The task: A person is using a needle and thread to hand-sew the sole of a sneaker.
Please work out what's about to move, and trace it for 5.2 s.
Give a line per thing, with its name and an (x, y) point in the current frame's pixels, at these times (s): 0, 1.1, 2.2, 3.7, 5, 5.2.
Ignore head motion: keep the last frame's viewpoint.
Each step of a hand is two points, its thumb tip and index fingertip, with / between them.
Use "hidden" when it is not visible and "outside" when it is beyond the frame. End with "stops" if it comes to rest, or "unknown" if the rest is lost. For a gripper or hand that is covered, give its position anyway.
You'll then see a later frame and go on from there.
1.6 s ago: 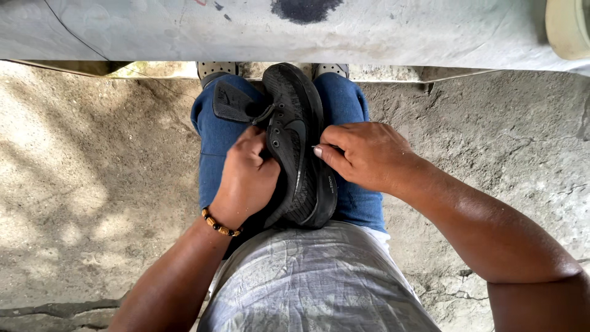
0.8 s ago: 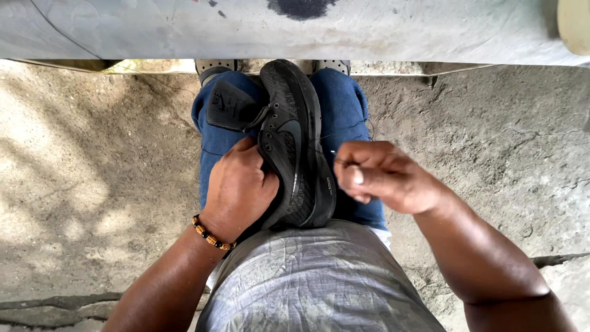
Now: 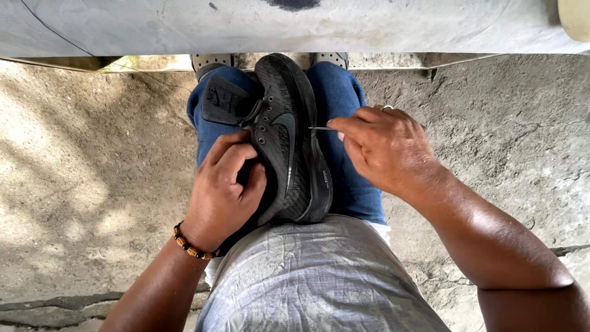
black Nike sneaker: (289, 140) (291, 139) (307, 186) (290, 140) stops
sewing awl with metal needle: (324, 128) (338, 150) hidden (323, 143) (335, 143) (356, 169)
left hand: (259, 164)/(258, 156) (265, 164)/(264, 159) (347, 124)/(357, 101) (246, 150)/(245, 155) (259, 173)/(260, 167) (265, 172)/(264, 166)
right hand: (343, 133)/(334, 129) (353, 166)/(338, 161) (326, 143)/(326, 142) (330, 141)/(320, 110) (327, 145)/(327, 143) (347, 144)/(349, 171)

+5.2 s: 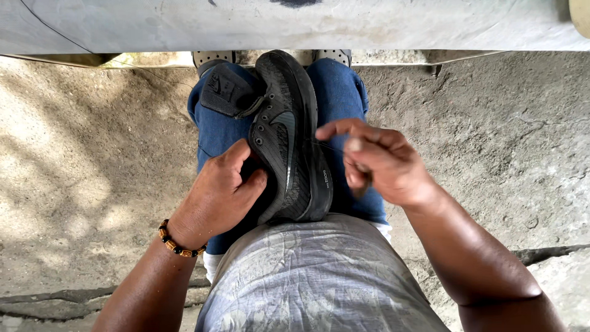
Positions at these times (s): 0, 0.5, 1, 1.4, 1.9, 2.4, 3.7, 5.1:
black Nike sneaker: (288, 138) (286, 138) (286, 137) (289, 138) (305, 157) (292, 88) (292, 88) (285, 137)
sewing awl with metal needle: (355, 169) (327, 137) (329, 145) (384, 136) (418, 148) (421, 145) (361, 153) (313, 134)
thin black thread: hidden (324, 143) (316, 152) (340, 139) (349, 139) (389, 131) hidden (319, 142)
left hand: (264, 171)/(263, 165) (257, 167)/(247, 164) (251, 162)/(240, 156) (236, 150)/(230, 144) (306, 140)/(307, 129) (356, 131)/(352, 134) (241, 159)/(246, 161) (245, 171)/(225, 188)
right hand: (346, 144)/(348, 170) (302, 158)/(328, 138) (308, 161)/(332, 152) (376, 140)/(363, 139) (424, 156)/(412, 150) (452, 142)/(452, 124) (346, 141)/(344, 127) (292, 162)/(325, 151)

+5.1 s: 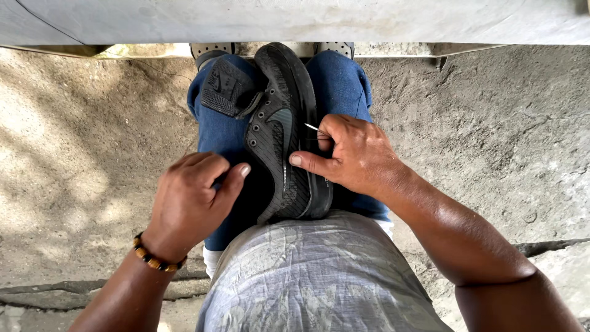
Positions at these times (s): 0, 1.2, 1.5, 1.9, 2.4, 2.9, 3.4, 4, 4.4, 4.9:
sewing awl with metal needle: (315, 129) (325, 149) (324, 148) (313, 142) (299, 136) (313, 139) (316, 139) (334, 136) (347, 137) (330, 136)
left hand: (246, 167)/(225, 185) (295, 169)/(296, 160) (294, 169)/(297, 159) (294, 165)/(296, 152) (287, 162)/(286, 161) (260, 172)/(246, 154) (253, 162)/(264, 163) (267, 158)/(283, 142) (260, 156)/(276, 133) (248, 155)/(251, 145)
right hand: (294, 157)/(328, 147) (351, 165)/(329, 142) (352, 163)/(327, 141) (352, 157)/(320, 137) (329, 152)/(303, 137) (342, 147)/(315, 137) (324, 144)/(332, 141) (318, 145)/(358, 147) (352, 157)/(351, 171) (348, 152)/(336, 140)

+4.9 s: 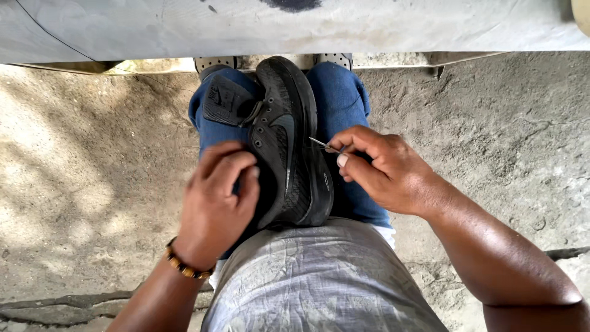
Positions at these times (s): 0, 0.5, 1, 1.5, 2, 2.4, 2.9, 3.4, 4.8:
black Nike sneaker: (289, 143) (289, 143) (289, 144) (314, 209) stops
sewing awl with metal needle: (325, 145) (322, 138) (325, 142) (416, 183) (412, 174) (408, 166) (404, 155) (407, 136) (386, 125)
thin black thread: (323, 150) (318, 147) (314, 144) (373, 166) (357, 136) (358, 142) (359, 149) hidden (376, 113)
left hand: (246, 165)/(249, 155) (244, 165)/(250, 150) (235, 162)/(243, 146) (335, 153)/(333, 143) (357, 132)/(363, 125) (343, 131)/(342, 136) (332, 152)/(337, 141) (333, 133)/(349, 109) (245, 144)/(249, 149)
right hand: (344, 160)/(331, 149) (340, 145)/(329, 135) (347, 140)/(337, 141) (418, 195)/(393, 168) (331, 146)/(342, 163) (383, 128)/(367, 96) (399, 166)/(380, 158) (389, 150)/(374, 141) (380, 133)/(389, 127)

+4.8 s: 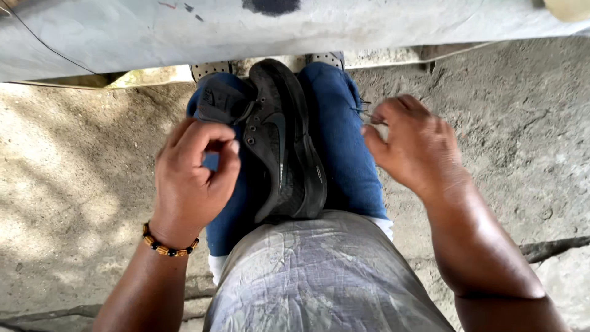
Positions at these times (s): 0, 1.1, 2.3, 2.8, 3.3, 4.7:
sewing awl with metal needle: (372, 117) (311, 134) (324, 145) (333, 143) (329, 151) (315, 148)
thin black thread: (361, 106) (321, 143) (332, 144) (337, 151) (340, 100) (340, 100)
left hand: (235, 142)/(238, 146) (254, 175)/(247, 169) (293, 177)/(295, 168) (291, 182)/(292, 170) (288, 180)/(292, 166) (290, 157)/(294, 149)
right hand: (367, 125)/(375, 120) (292, 165)/(321, 148) (343, 159)/(330, 142) (360, 160)/(357, 150) (352, 176)/(331, 146) (355, 160)/(322, 144)

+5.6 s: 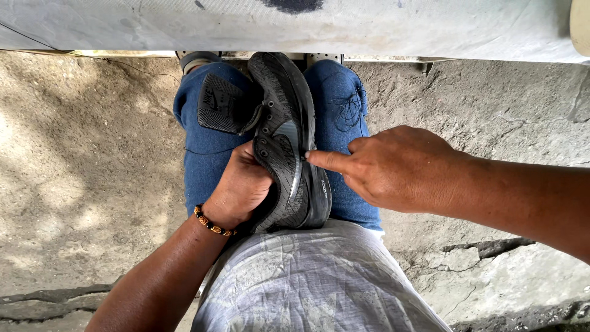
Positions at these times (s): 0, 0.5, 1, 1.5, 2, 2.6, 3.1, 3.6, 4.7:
black Nike sneaker: (289, 141) (290, 143) (294, 152) (293, 159) (295, 158) (292, 155) (290, 155) (289, 150) (296, 161)
sewing awl with metal needle: (308, 157) (306, 158) (323, 160) (313, 159) (319, 159) (351, 168) (325, 161) (323, 156) (385, 180)
thin black thread: (348, 110) (348, 110) (348, 110) (348, 110) (348, 110) (351, 116) (351, 113) (350, 111) (340, 160)
left hand: (297, 167)/(295, 159) (295, 167)/(295, 159) (254, 159)/(263, 150) (263, 189)/(267, 192) (277, 174)/(293, 166) (265, 174)/(259, 182) (223, 158)/(215, 158) (263, 179)/(254, 171) (266, 166)/(263, 157)
right hand: (346, 178)/(312, 156) (338, 174)/(309, 157) (343, 166)/(325, 156) (326, 165)/(321, 157) (316, 164)/(332, 162) (360, 171)/(359, 191) (341, 173)/(329, 165) (341, 157)/(331, 155) (395, 192)/(369, 190)

